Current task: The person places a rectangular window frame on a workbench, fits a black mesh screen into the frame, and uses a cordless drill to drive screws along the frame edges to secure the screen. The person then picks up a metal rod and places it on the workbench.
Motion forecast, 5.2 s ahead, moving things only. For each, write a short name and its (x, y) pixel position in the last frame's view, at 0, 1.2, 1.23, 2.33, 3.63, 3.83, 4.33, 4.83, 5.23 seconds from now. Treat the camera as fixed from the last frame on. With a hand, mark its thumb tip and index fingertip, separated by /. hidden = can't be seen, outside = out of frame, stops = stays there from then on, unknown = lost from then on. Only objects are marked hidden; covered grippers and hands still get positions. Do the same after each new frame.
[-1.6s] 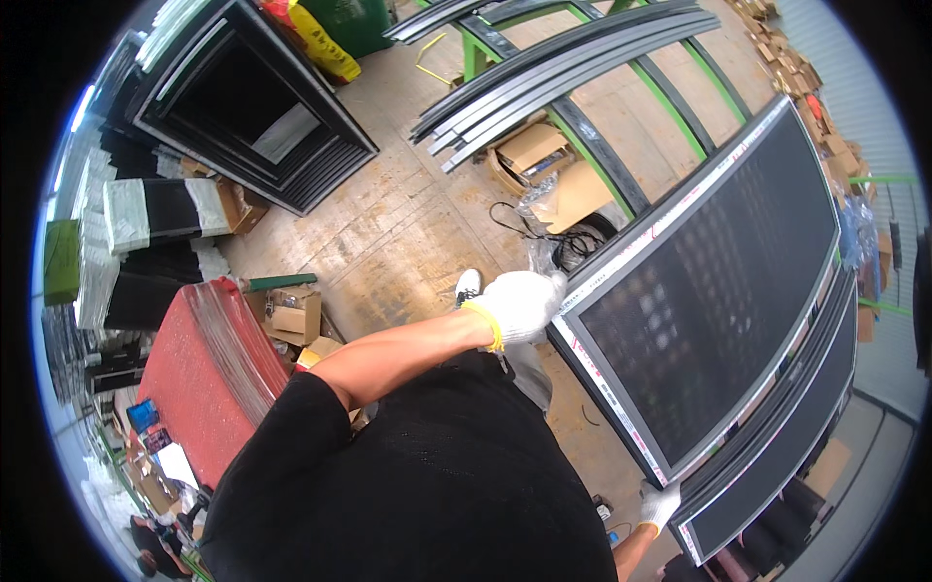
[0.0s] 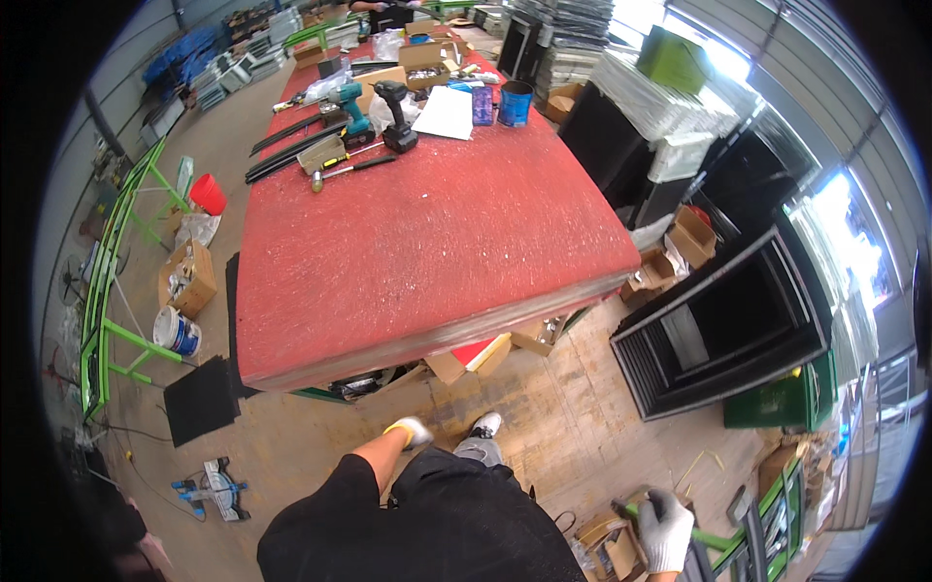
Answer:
rectangular window frame with white tape: (721, 323) (719, 316) (719, 317) (729, 327) (507, 231) (487, 260) (465, 297) (440, 251) (437, 249)
left hand: (432, 439)/(420, 439) (535, 493)/(533, 504) (537, 491)/(536, 503) (552, 485)/(548, 498) (425, 490)/(445, 453) (384, 485)/(383, 463) (356, 418)/(360, 422) (341, 356)/(358, 368) (354, 348)/(366, 383)
right hand: (647, 505)/(652, 495) (787, 279)/(788, 276) (788, 277)/(789, 274) (775, 289)/(777, 275) (827, 148)/(801, 102) (735, 156)/(726, 147) (626, 222)/(624, 225) (586, 202)/(592, 201) (586, 206)/(591, 203)

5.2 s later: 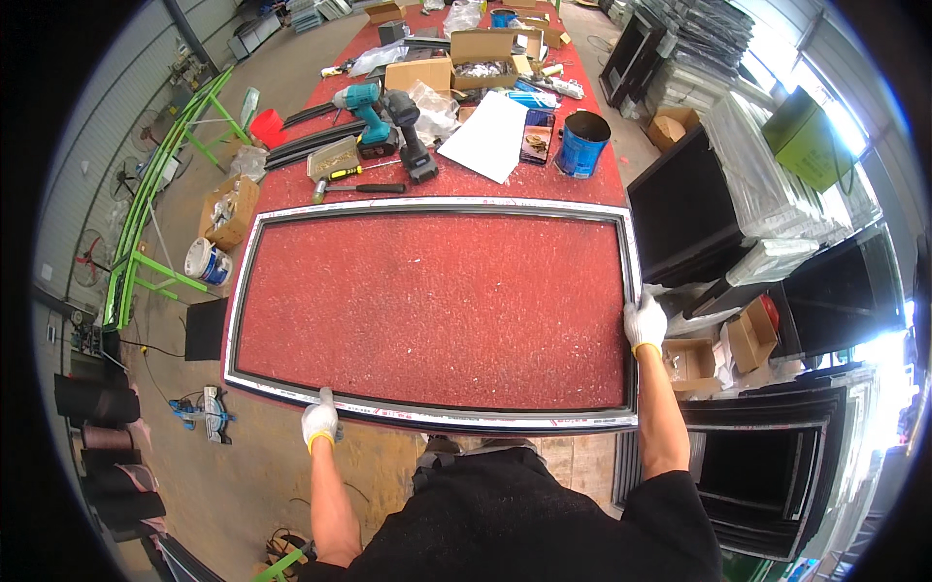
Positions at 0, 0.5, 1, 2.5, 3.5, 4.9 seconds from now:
rectangular window frame with white tape: (430, 310) (436, 301) (426, 308) (356, 311) stops
black mesh sheet: (236, 419) (236, 419) (236, 419) (236, 419) (236, 419) (170, 345)
left hand: (323, 384)/(330, 413) (313, 382)/(320, 408) (311, 380)/(322, 406) (361, 409)/(369, 412) (298, 528)/(302, 529) (149, 350)/(145, 342)
right hand: (629, 303)/(639, 297) (633, 297)/(636, 300) (630, 291)/(635, 296) (437, 312)/(441, 294) (298, 368)/(302, 369) (157, 343)/(158, 350)

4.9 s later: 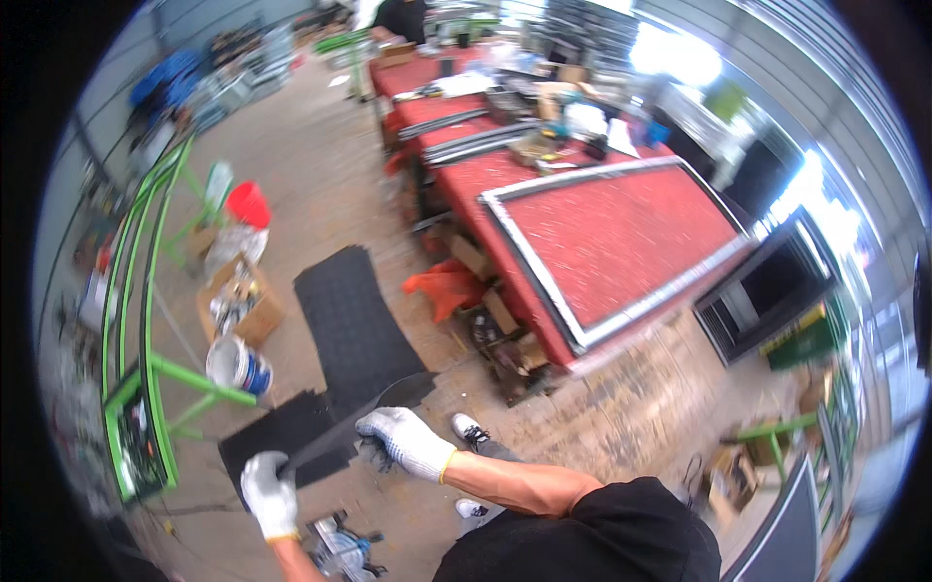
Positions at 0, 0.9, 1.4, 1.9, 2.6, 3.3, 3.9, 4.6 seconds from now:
black mesh sheet: (349, 429) (584, 407) (652, 197) (532, 195) (614, 243) (610, 248) (605, 254) (612, 247)
left hand: (288, 470)/(279, 457) (638, 406)/(638, 398) (852, 191)/(845, 172) unknown
right hand: (360, 417)/(357, 434) (719, 351)/(706, 370) (685, 379)/(679, 383) (714, 329)/(708, 327) (738, 215)/(737, 219) (707, 201)/(708, 207) (700, 214)/(700, 214) (700, 213)/(702, 214)

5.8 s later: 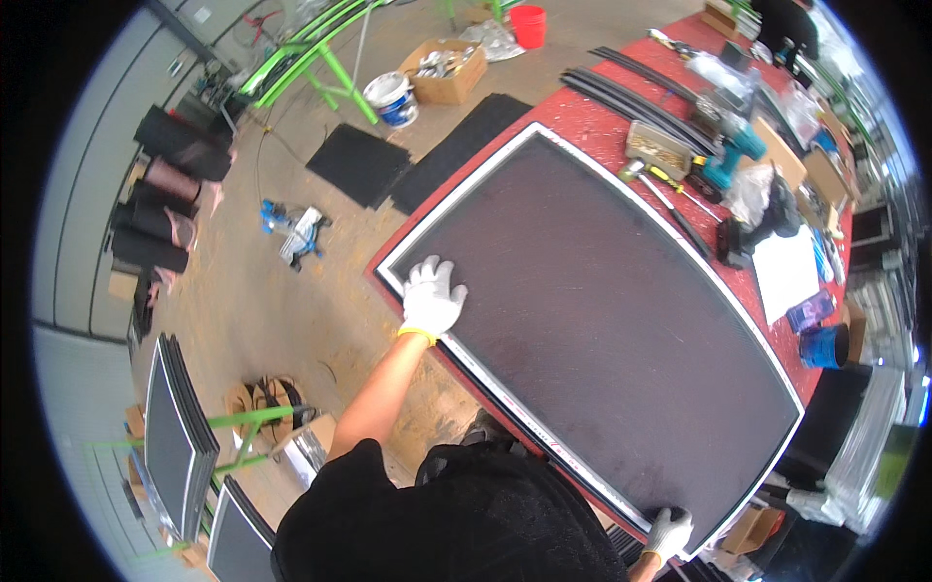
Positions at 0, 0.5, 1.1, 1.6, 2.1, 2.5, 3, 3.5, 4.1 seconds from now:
black mesh sheet: (597, 327) (600, 327) (633, 360) stops
black and grey cordless drill: (760, 226) (760, 226) (760, 226) (760, 226) (760, 226) (760, 226) (760, 219) (773, 389) (629, 566)
left hand: (462, 289)/(448, 262) (462, 292)/(449, 265) (626, 161)/(624, 156) (621, 153)/(620, 144) (624, 119)/(627, 122) (615, 158)/(623, 161) (551, 290)/(549, 291) (545, 341)/(548, 338) (607, 446)/(602, 445)
right hand: (668, 512)/(676, 512) (664, 514)/(678, 513) (663, 483)/(676, 478) (663, 450)/(668, 444) (670, 436)/(674, 429) (687, 399)/(690, 390) (737, 210)/(752, 204) (716, 380)/(757, 360) (594, 541)/(628, 533)

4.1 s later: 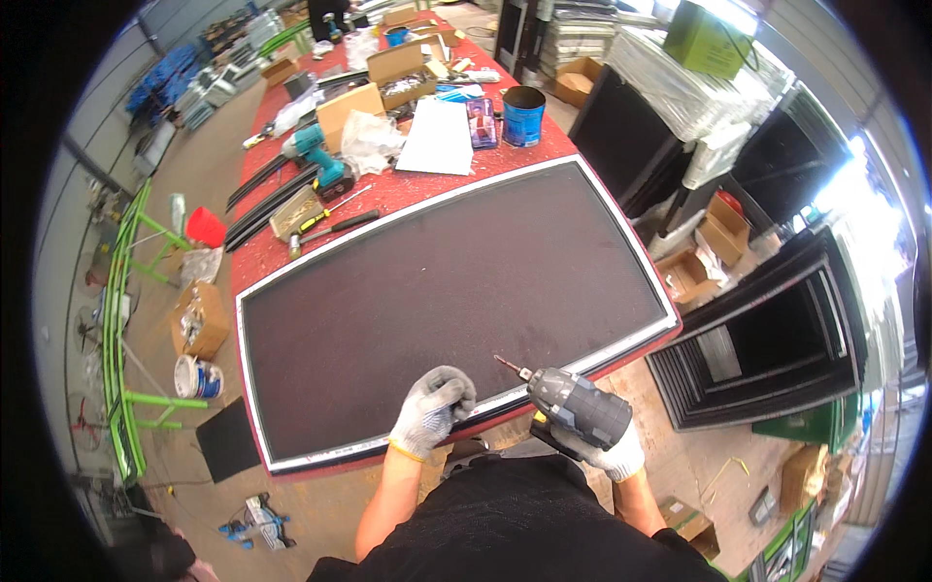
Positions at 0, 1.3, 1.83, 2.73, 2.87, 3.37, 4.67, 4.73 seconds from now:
black mesh sheet: (454, 310) (454, 310) (486, 304) (477, 307) (475, 309) (472, 320) (461, 325) (461, 326)
black and grey cordless drill: (577, 412) (694, 410) (706, 433) (715, 423) (715, 420) (713, 416) (706, 407) (706, 409)
left hand: (459, 382)/(462, 385) (609, 332)/(606, 332) (631, 329)/(648, 320) (630, 335)/(645, 324) (631, 336)/(645, 315) (626, 340)/(638, 306) (635, 338)/(643, 307) (634, 338)/(642, 308)
right hand: (550, 431)/(553, 396) (660, 429)/(675, 404) (675, 441)/(690, 423) (693, 432)/(700, 418) (694, 431)/(698, 418) (691, 429)/(695, 414) (682, 427)/(692, 404) (682, 429)/(691, 406)

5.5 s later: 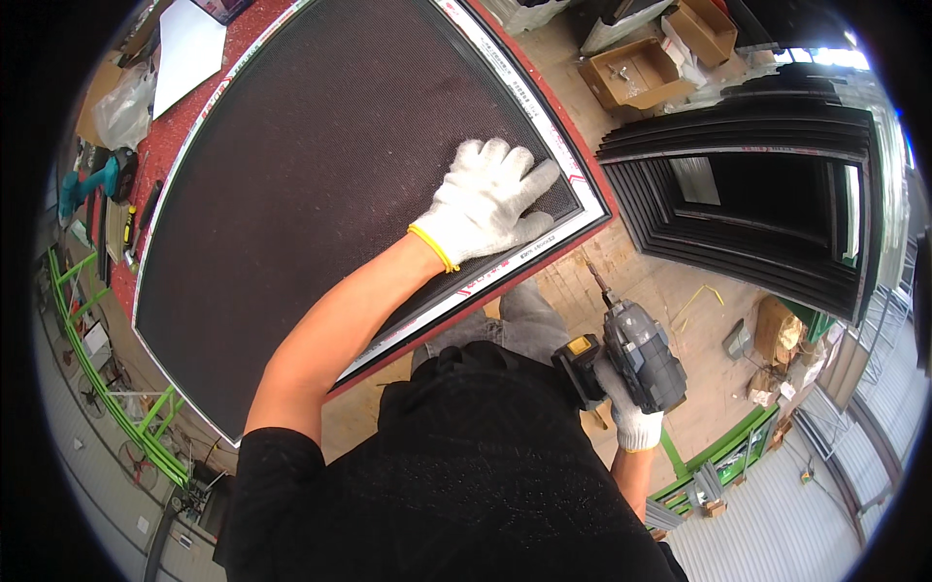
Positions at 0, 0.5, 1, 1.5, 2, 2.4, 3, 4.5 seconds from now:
black mesh sheet: (342, 189) (342, 189) (333, 192) (333, 192) (308, 174) (310, 172) (340, 190) (340, 190)
black and grey cordless drill: (632, 358) (635, 355) (653, 343) (647, 293) (425, 378) (369, 405) (444, 417) (641, 331)
left hand: (543, 223)/(551, 169) (542, 224)/(552, 170) (459, 200)/(450, 158) (260, 356)/(242, 357) (241, 368)/(227, 376) (236, 368)/(225, 376) (237, 385)/(222, 387) (501, 235)/(532, 168)
right hand: (597, 364)/(614, 336) (600, 360)/(617, 333) (627, 340)/(632, 321) (585, 266)/(583, 238) (357, 323)/(339, 294) (311, 351)/(289, 320) (433, 419)/(428, 397) (615, 324)/(619, 310)

